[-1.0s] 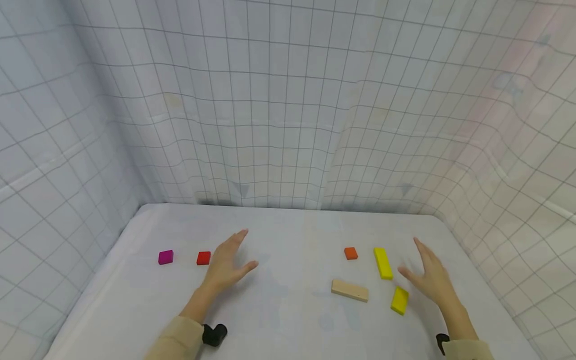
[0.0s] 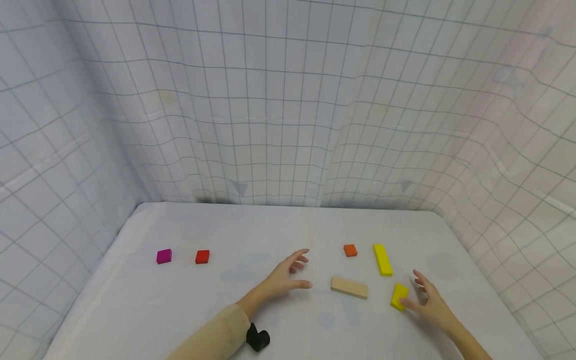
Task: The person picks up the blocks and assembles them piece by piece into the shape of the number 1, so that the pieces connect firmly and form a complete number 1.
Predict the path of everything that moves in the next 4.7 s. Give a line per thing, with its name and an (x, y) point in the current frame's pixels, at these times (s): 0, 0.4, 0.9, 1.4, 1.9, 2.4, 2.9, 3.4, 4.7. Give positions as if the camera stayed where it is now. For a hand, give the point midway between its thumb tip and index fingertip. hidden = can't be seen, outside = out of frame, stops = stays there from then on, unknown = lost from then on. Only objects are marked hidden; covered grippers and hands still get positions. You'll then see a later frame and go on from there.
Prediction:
plain wooden rectangular block: (349, 287) (349, 287) (349, 287) (349, 287) (349, 287) (349, 287) (350, 287) (348, 287) (313, 296)
left hand: (301, 266) (315, 273) (325, 279) (326, 282) (328, 283) (328, 284) (328, 285) (327, 285) (293, 294)
right hand: (397, 285) (393, 291) (393, 297) stops

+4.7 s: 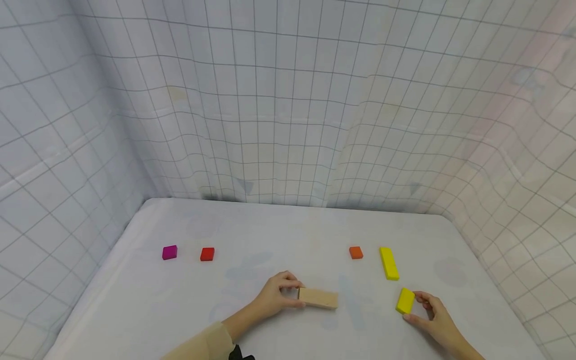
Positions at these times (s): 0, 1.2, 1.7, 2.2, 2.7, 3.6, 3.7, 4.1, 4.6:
plain wooden rectangular block: (318, 298) (298, 310) stops
short yellow block: (405, 301) (405, 301) (405, 301) (405, 301) (406, 301) (384, 279) (379, 276) (353, 267) (325, 268)
left hand: (297, 295) (277, 308) (274, 311) stops
right hand: (400, 303) (399, 303) (400, 303) (400, 302) (400, 303) (378, 281) (373, 277) (348, 269) (319, 269)

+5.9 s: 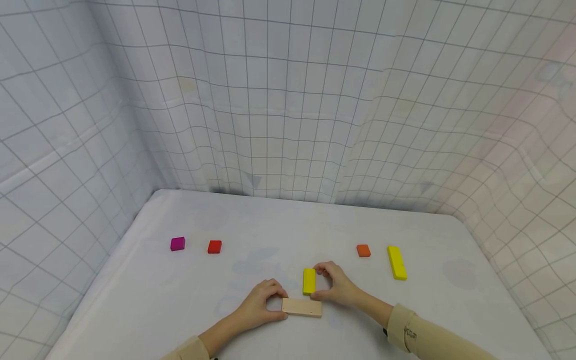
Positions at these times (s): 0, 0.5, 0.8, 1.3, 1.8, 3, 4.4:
right hand: (303, 282) (304, 277) (301, 277) (299, 280) (298, 282) (325, 255) (392, 258)

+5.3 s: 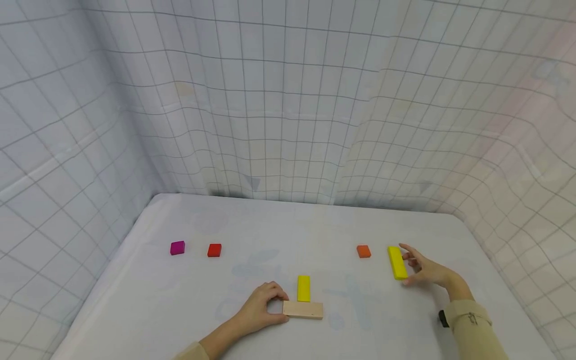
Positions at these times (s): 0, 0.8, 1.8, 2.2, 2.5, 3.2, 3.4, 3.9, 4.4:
long yellow block: (398, 262) (397, 262) (397, 262) (396, 258) (392, 250) (367, 240) (357, 237) (331, 241) (317, 249)
right hand: (392, 261) (390, 262) (390, 263) (389, 258) (385, 250) (360, 240) (350, 238) (325, 241) (310, 249)

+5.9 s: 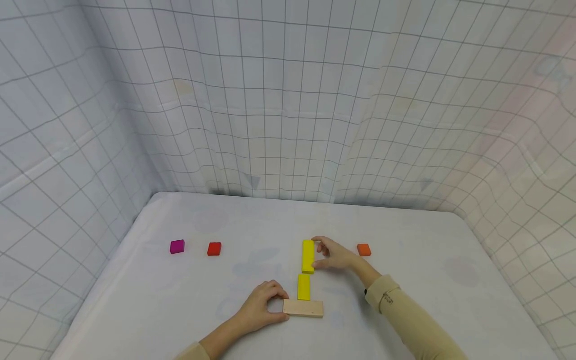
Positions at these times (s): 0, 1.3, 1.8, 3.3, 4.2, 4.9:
right hand: (302, 252) (298, 255) (299, 254) (351, 232) (360, 245) (356, 249)

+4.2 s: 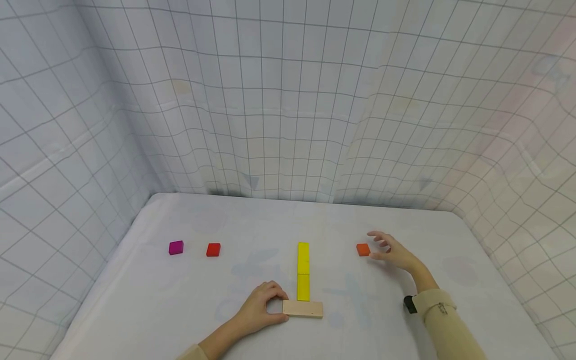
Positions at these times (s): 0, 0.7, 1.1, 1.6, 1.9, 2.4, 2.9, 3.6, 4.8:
small orange square block: (363, 249) (363, 249) (363, 249) (363, 249) (363, 249) (363, 248) (362, 244) (346, 233) (316, 234)
right hand: (359, 245) (355, 249) (355, 249) (355, 249) (355, 249) (356, 248) (354, 245) (339, 235) (308, 235)

